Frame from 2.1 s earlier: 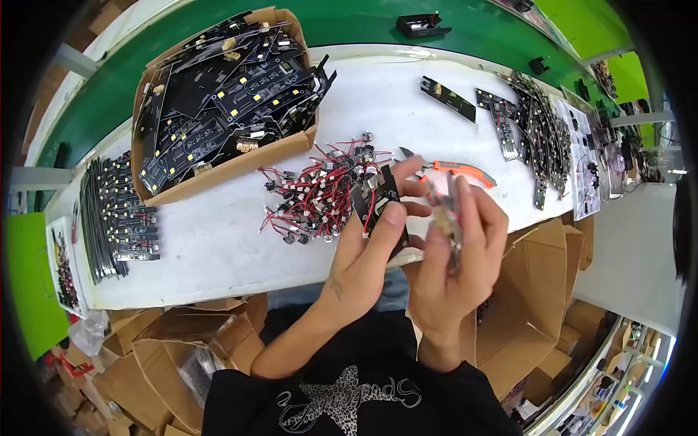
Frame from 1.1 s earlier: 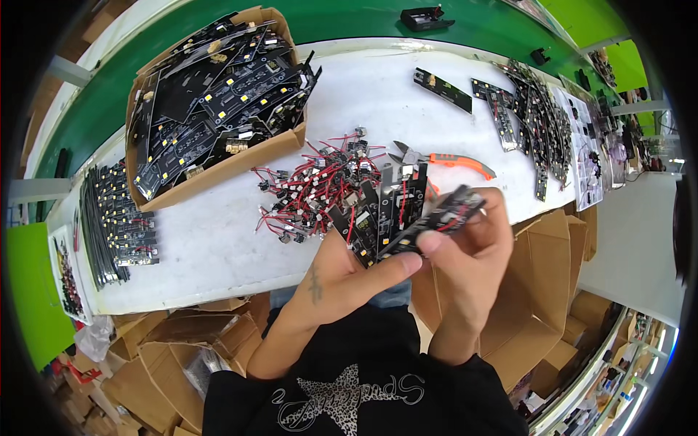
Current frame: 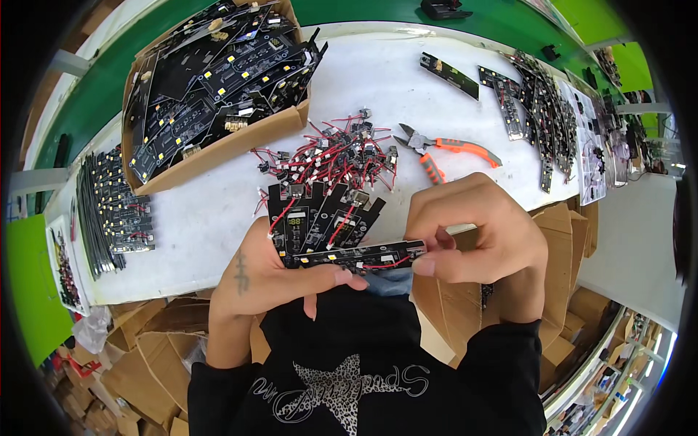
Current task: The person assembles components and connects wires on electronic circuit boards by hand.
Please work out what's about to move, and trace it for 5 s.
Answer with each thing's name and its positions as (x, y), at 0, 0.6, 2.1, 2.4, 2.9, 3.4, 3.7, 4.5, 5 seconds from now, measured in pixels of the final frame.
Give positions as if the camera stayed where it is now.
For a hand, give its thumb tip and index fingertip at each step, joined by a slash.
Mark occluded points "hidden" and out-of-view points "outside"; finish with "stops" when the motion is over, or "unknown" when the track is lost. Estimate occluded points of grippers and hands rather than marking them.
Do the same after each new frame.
fanned bunch of black circuit boards: (333, 231) (325, 242) (330, 276) (332, 285) (333, 274) (336, 305) (347, 309) (310, 222) (309, 212)
left hand: (345, 274)/(351, 230) (331, 291)/(348, 240) (322, 306)/(332, 294) (319, 317)/(331, 305) (322, 306)/(336, 293) (320, 317)/(323, 310) (326, 335)/(335, 323) (329, 265)/(349, 228) (336, 260)/(348, 242)
right hand: (427, 271)/(425, 255) (414, 281)/(414, 270) (375, 276)/(386, 264) (385, 282)/(378, 280) (361, 251)/(345, 229) (363, 290)/(370, 277) (379, 280)/(370, 273) (367, 242)/(338, 154) (343, 238)/(300, 166)

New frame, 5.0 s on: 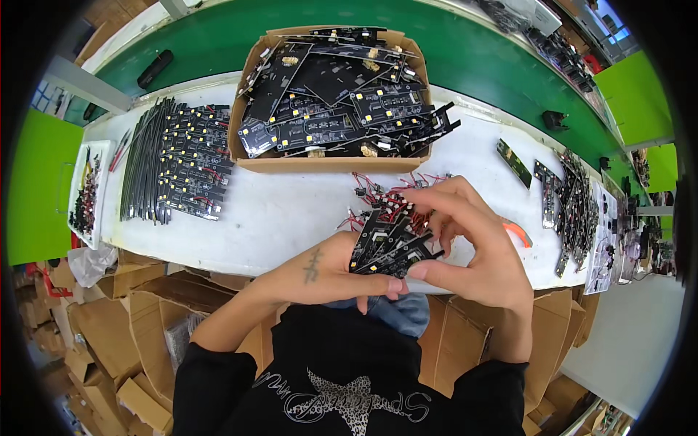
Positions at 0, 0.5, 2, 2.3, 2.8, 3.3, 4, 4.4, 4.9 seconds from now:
fanned bunch of black circuit boards: (393, 242) (391, 170) hidden hidden hidden hidden hidden hidden hidden
black circuit board with gold component: (514, 163) (514, 163) (514, 163) (518, 162) (476, 243) (460, 258) (445, 269) (387, 246) (210, 81)
left hand: (402, 287)/(409, 276) (367, 225)/(362, 148) (335, 125)/(348, 110) (363, 171)/(379, 135) (456, 263)/(480, 205) (409, 254)/(458, 230) (409, 272)/(449, 248) (364, 262)/(387, 212) (227, 113)/(204, 74)
right hand: (416, 270)/(407, 204) (410, 142)/(418, 96) (528, 203)/(532, 193) (526, 178)/(527, 170) (449, 266)/(467, 251) (461, 285)/(469, 266) (449, 285)/(462, 284) (468, 236)/(470, 223) (453, 224)/(458, 203)

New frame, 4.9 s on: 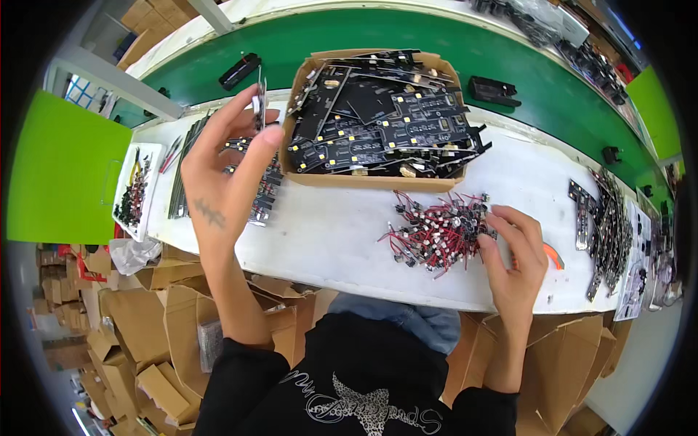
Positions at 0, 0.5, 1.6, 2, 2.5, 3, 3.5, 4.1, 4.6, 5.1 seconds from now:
black circuit board with gold component: (261, 100) (284, 84) (276, 141) (269, 148) (271, 151) (279, 145) hidden hidden hidden hidden
left hand: (278, 131)/(255, 94) (294, 96)/(284, 85) (289, 163)/(271, 129) (281, 166)/(264, 136) (282, 167)/(263, 138) (279, 162)/(273, 122) (226, 160)/(206, 128) (434, 339)/(438, 310) (425, 331)/(433, 308) (424, 330)/(434, 307)
right hand: (485, 241)/(490, 221) (519, 249)/(523, 232) (528, 244)/(528, 231) (529, 244)/(530, 231) (532, 243)/(532, 229) (536, 251)/(537, 237) (598, 250)/(609, 245) (591, 191)/(617, 176) (595, 192)/(603, 170) (590, 190)/(603, 175)

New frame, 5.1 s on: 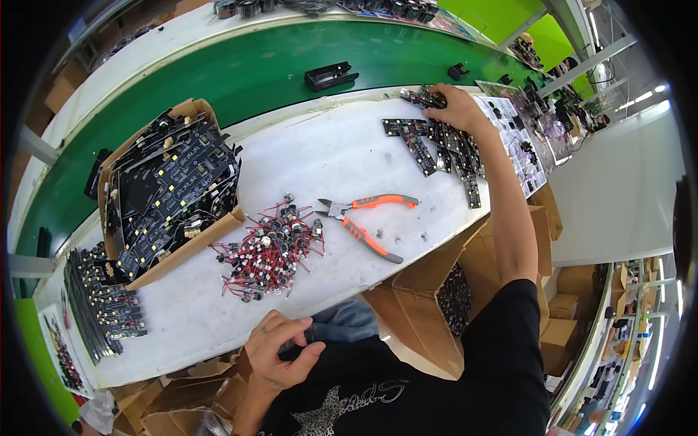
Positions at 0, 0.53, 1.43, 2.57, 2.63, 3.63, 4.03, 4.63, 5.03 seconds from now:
black circuit board with gold component: hidden hidden hidden (294, 294) (295, 294) (306, 313) (274, 321) (57, 257) (97, 237)
small stack of wired black circuit boards: (423, 98) (431, 87) (361, 148) (346, 164) stops
left hand: (321, 342)/(308, 321) (326, 339)/(314, 318) (338, 334)/(327, 301) (287, 310)/(287, 271) (290, 311)/(288, 269) (303, 338)/(309, 290) (284, 343)/(258, 294) (67, 281)/(40, 246) (97, 255)/(84, 224)
right hand: (424, 114)/(432, 92) (441, 101)/(438, 83) (381, 191)/(367, 164) (330, 300)/(327, 290) (329, 299)/(326, 288) (337, 315)/(343, 306) (336, 248)/(333, 236) (326, 234)/(318, 226) (352, 232)/(343, 223)

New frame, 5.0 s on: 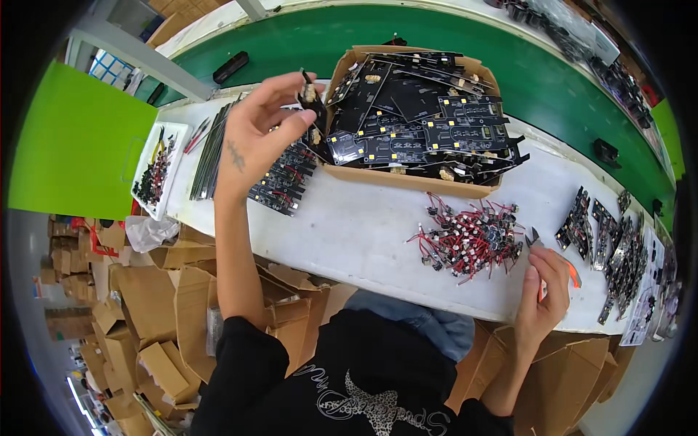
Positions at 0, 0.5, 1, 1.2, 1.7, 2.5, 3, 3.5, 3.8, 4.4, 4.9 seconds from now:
black circuit board with gold component: (312, 100) (318, 115) (328, 114) stops
black circuit board with gold component: hidden hidden hidden hidden hidden (517, 289) (497, 304) (477, 280) (482, 297) (458, 292) (323, 62)
left hand: (309, 114)/(309, 79) (319, 127)/(315, 96) (362, 208)/(378, 197) (429, 276)/(452, 271) (486, 316)/(508, 305) (502, 309)/(531, 250) (487, 286)/(488, 297) (469, 295)/(500, 264) (463, 310)/(502, 288) (455, 319)/(475, 264) (340, 87)/(322, 43)
right hand: (531, 270)/(533, 259) (537, 274)/(539, 263) (487, 277)/(508, 228) (511, 279)/(532, 232) (594, 241)/(601, 229) (506, 316)/(530, 283) (512, 314)/(527, 296) (493, 305)/(502, 299) (494, 317)/(504, 312) (521, 289)/(527, 277) (527, 253)/(535, 231)

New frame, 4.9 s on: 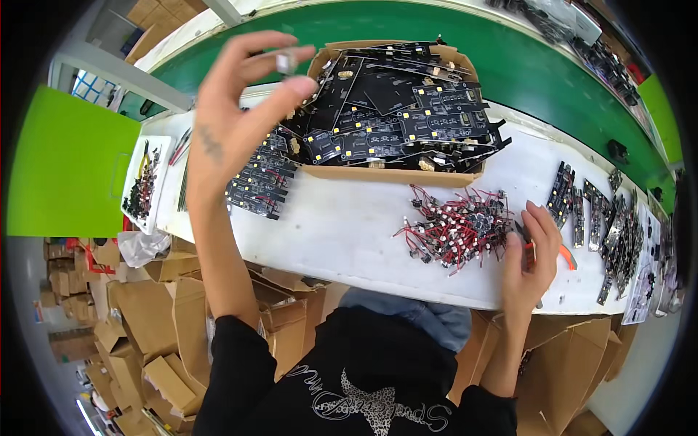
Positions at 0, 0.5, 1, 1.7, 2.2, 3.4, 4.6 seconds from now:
small stack of wired black circuit boards: (561, 193) (561, 193) (559, 187) (560, 184) (502, 266) (473, 289) (462, 285)
left hand: (306, 86)/(286, 44) (327, 127)/(322, 69) (450, 275)/(466, 265) (471, 301)/(491, 258) (490, 284)/(506, 243) (438, 301)/(463, 257) (429, 281)/(451, 262)
right hand: (516, 237)/(522, 214) (546, 251)/(555, 231) (547, 201)/(569, 205) (556, 214)/(570, 204) (473, 309)/(494, 291) (487, 304)/(485, 300) (483, 310)/(480, 311)

